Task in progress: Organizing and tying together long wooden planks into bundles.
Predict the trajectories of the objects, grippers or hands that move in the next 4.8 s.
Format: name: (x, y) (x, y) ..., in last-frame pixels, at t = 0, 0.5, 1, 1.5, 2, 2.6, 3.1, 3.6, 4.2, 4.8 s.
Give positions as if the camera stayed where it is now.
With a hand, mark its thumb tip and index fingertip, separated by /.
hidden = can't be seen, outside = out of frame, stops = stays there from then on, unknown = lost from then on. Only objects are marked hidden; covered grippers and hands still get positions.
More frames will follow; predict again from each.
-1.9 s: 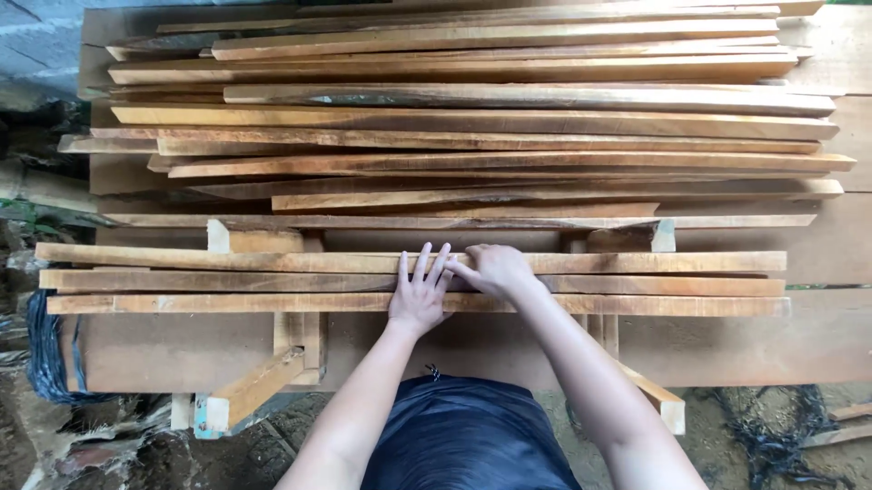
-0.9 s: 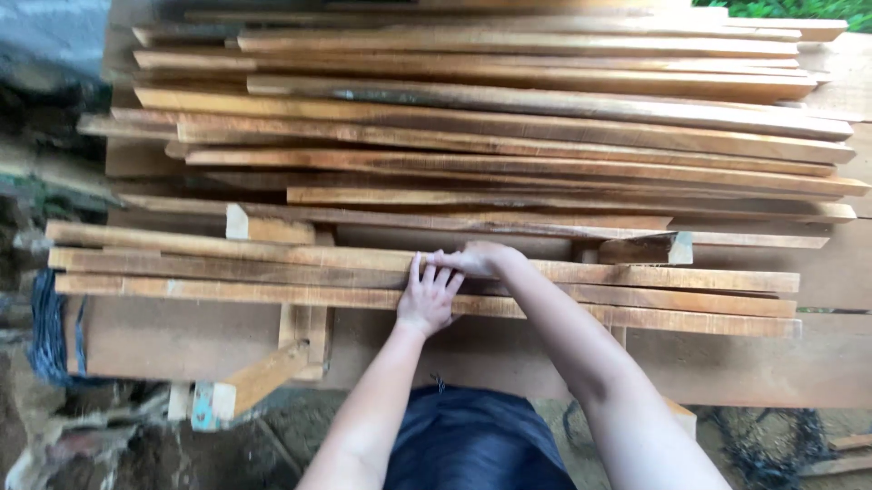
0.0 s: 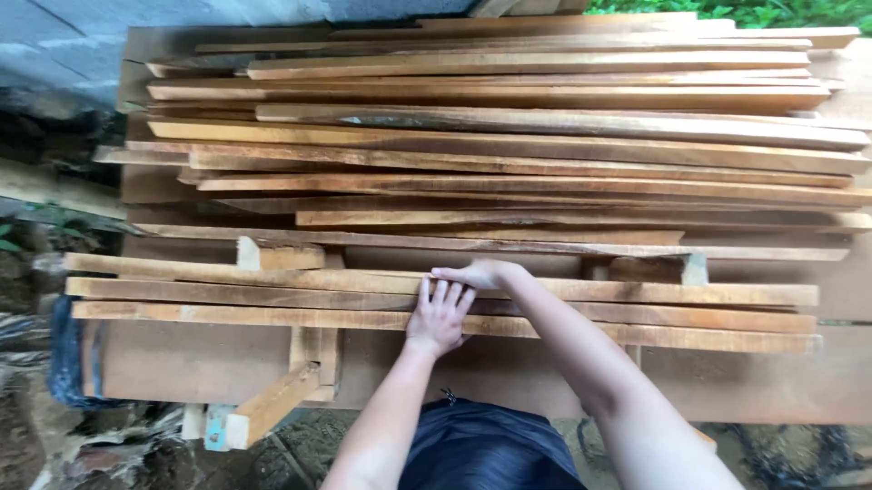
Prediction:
bundle of long wooden planks: (443, 304) (419, 296) (437, 295) (430, 296) (401, 296) (380, 275) stops
black plastic tying strip: hidden hidden hidden hidden hidden hidden (127, 326) (125, 326) (88, 322) (167, 231)
left hand: (461, 329)/(471, 287) (463, 330)/(449, 278) (316, 319)/(315, 276) (294, 330)/(293, 290) (253, 332)/(252, 308) (108, 375)/(107, 363) (80, 358)/(68, 354) (91, 357)/(86, 356) (96, 356)/(84, 355) (84, 360)/(62, 364)
right hand: (434, 274)/(454, 280) (427, 286)/(431, 276) (330, 325)/(351, 280) (329, 320)/(352, 277) (290, 321)/(305, 295) (91, 377)/(110, 354) (103, 346)/(117, 338) (95, 335)/(104, 338) (55, 328)/(69, 332) (141, 247)/(140, 232)

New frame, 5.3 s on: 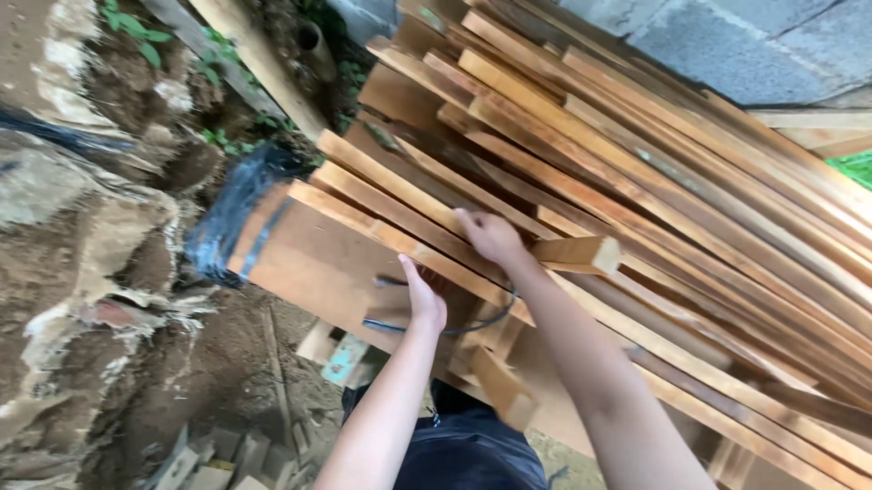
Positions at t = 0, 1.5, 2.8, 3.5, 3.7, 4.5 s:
bundle of long wooden planks: (579, 327) (570, 328) (574, 368) stops
black plastic tying strip: (507, 272) (495, 276) (496, 322) (486, 326) (477, 331) (480, 290)
left hand: (395, 238)/(421, 243) (398, 247)/(419, 247) (430, 308)/(435, 315) (451, 354)/(454, 340) (441, 353)/(450, 342) (455, 321)/(465, 317)
right hand: (458, 213)/(465, 226) (480, 243)/(476, 248) (447, 275)/(464, 280) (488, 275)/(482, 272) (495, 298)/(477, 288) (492, 238)/(481, 267)

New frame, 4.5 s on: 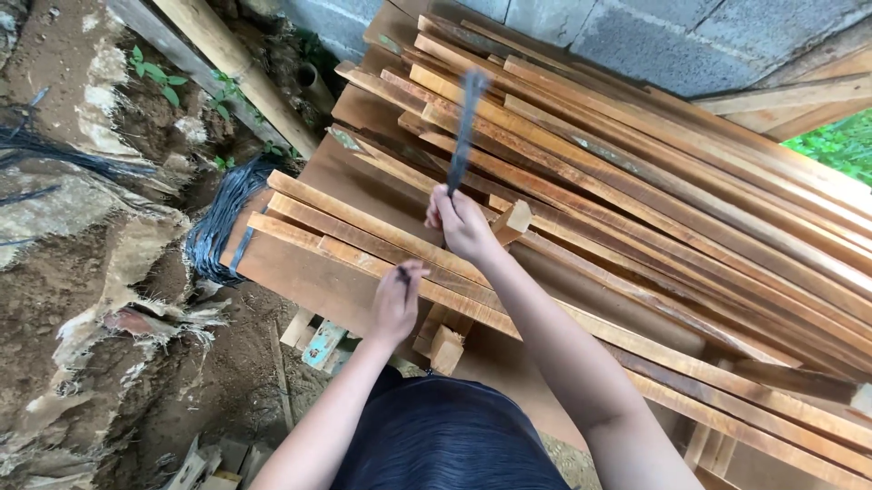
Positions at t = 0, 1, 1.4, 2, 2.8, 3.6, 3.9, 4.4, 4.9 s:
black plastic tying strip: (439, 245) (432, 244) (430, 246) (432, 262) (432, 258) (434, 260) (433, 261) (440, 261) (431, 255)
left hand: (419, 276)/(430, 274) (414, 271)/(427, 269) (434, 254)/(444, 235) (459, 228)/(442, 247) (433, 249)/(433, 254) (441, 266)/(438, 268) (434, 270)/(434, 264) (434, 264)/(434, 261) (434, 261)/(432, 259)
right hand: (438, 189)/(430, 217) (443, 234)/(436, 231) (437, 246)/(437, 239) (443, 257)/(439, 257) (441, 241)/(437, 247) (448, 256)/(438, 251) (451, 261)/(448, 264) (448, 261)/(443, 253) (438, 251)/(432, 245)

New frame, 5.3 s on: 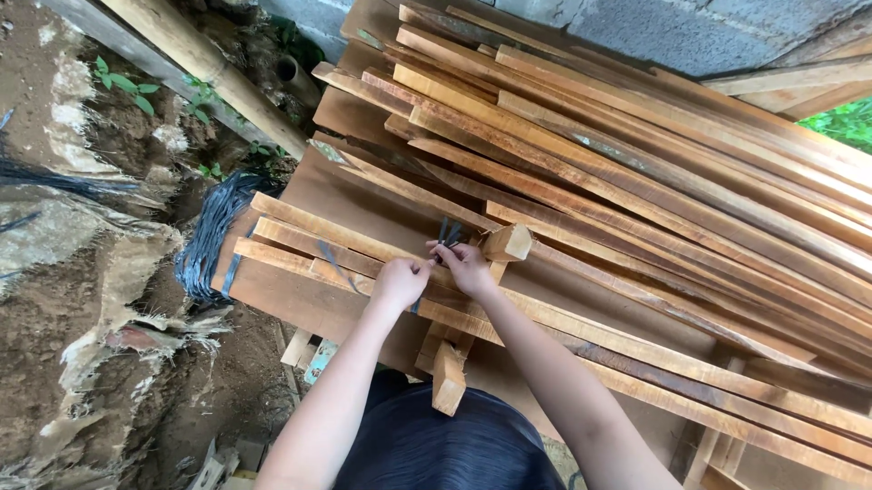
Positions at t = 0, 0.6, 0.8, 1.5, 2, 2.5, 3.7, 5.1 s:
left hand: (429, 271)/(422, 283) (423, 300)/(419, 324) (425, 300)/(421, 323) (432, 253)/(424, 260) (432, 254)/(424, 258) (426, 260)/(428, 282) (435, 295)/(436, 309) (434, 276)/(441, 281)
right hand: (437, 248)/(430, 254) (438, 246)/(440, 247) (438, 242)/(433, 250) (445, 236)/(437, 248) (444, 235)/(437, 248) (448, 232)/(439, 245) (438, 232)/(445, 238) (442, 225)/(442, 234)

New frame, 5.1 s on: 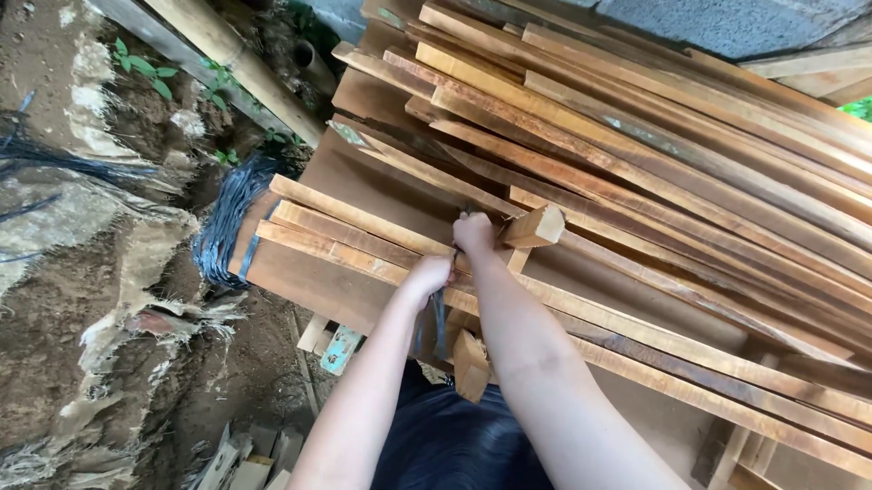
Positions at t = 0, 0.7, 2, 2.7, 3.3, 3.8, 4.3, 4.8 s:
left hand: (454, 267)/(460, 272) (448, 264)/(451, 284) (456, 260)/(452, 282) (458, 262)/(455, 284) (375, 285)/(385, 301) (439, 335)/(440, 368) (340, 281)/(352, 295) (434, 145)/(432, 138)
right hand: (461, 218)/(461, 226) (460, 229)/(464, 233) (462, 252)/(459, 250) (452, 230)/(449, 240) (455, 228)/(449, 240) (454, 230)/(450, 239) (455, 232)/(452, 235) (442, 241)/(438, 250)

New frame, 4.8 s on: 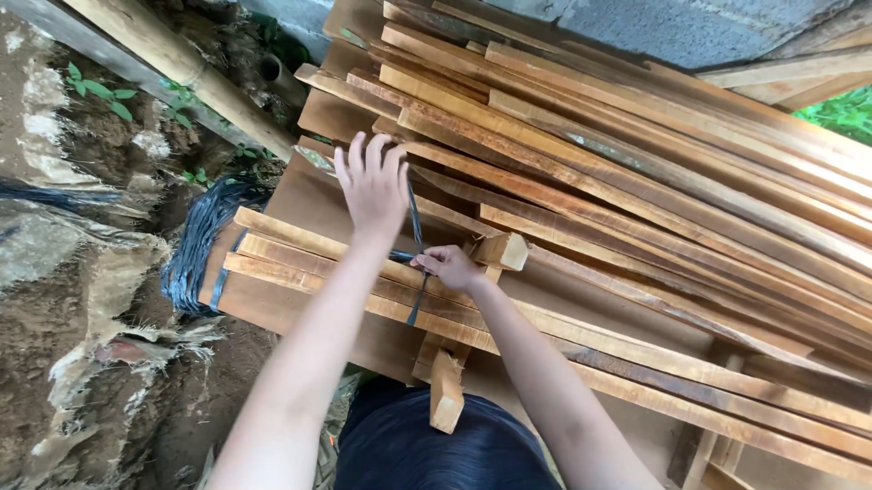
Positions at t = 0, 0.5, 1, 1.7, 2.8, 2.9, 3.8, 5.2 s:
black plastic tying strip: (424, 272) (425, 261) (428, 261) (427, 267) (426, 272) (427, 271) (427, 254) (425, 284)
left hand: (405, 162)/(403, 155) (411, 255)/(411, 223) (428, 258)/(425, 252) (424, 262)/(424, 263) (415, 248)/(413, 246) (413, 247)/(412, 246) (438, 262)/(431, 262) (408, 267)/(390, 294)
right hand: (418, 257)/(415, 266) (427, 253)/(423, 261) (427, 250)/(427, 255) (434, 261)/(427, 256) (438, 292)/(449, 297) (438, 295)/(448, 296) (433, 237)/(434, 241) (405, 270)/(425, 268)

